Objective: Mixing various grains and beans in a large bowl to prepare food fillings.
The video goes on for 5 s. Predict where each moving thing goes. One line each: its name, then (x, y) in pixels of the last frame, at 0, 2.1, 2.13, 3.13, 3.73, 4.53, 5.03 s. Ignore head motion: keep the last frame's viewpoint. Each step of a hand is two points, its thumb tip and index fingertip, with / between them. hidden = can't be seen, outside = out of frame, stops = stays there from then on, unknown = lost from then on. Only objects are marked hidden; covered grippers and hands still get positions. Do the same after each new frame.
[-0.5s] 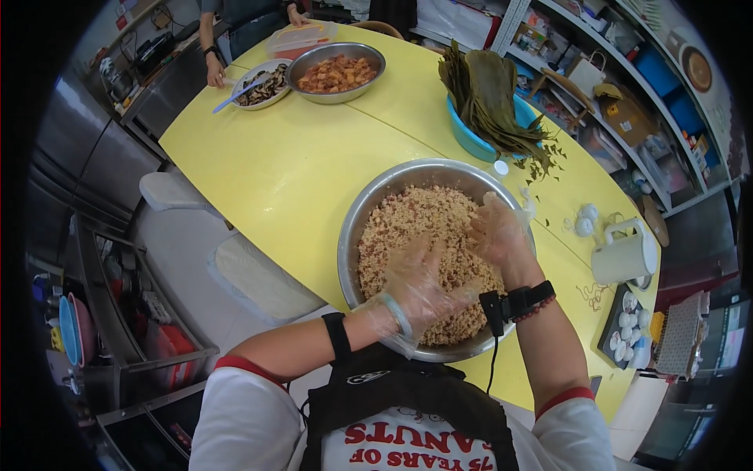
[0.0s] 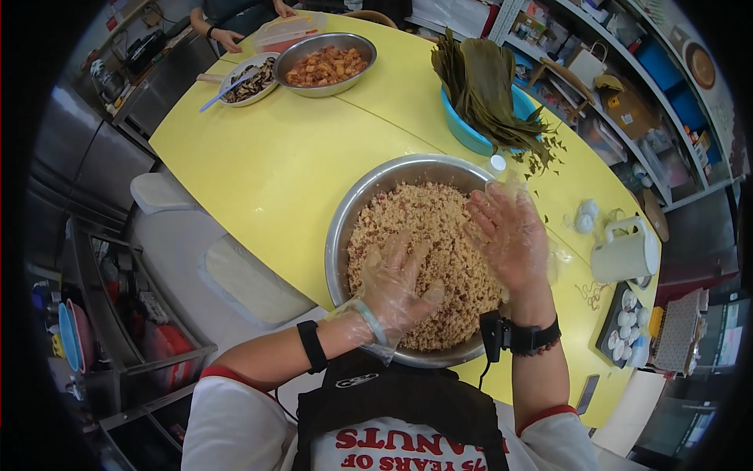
clear plastic glove: (511, 235) (509, 309) (506, 315) (497, 300) (440, 287) (425, 285) (430, 301)
left hand: (434, 291)/(423, 244) (390, 232)/(381, 248) (393, 234)/(377, 248) (417, 236)/(412, 228) (446, 244)/(449, 243) (423, 231)/(420, 233) (428, 223)/(431, 218)
right hand: (523, 194)/(487, 189) (507, 260)/(486, 272) (507, 271)/(483, 280) (507, 264)/(498, 262) (425, 252)/(433, 236) (420, 327)/(423, 300) (500, 330)/(489, 337)

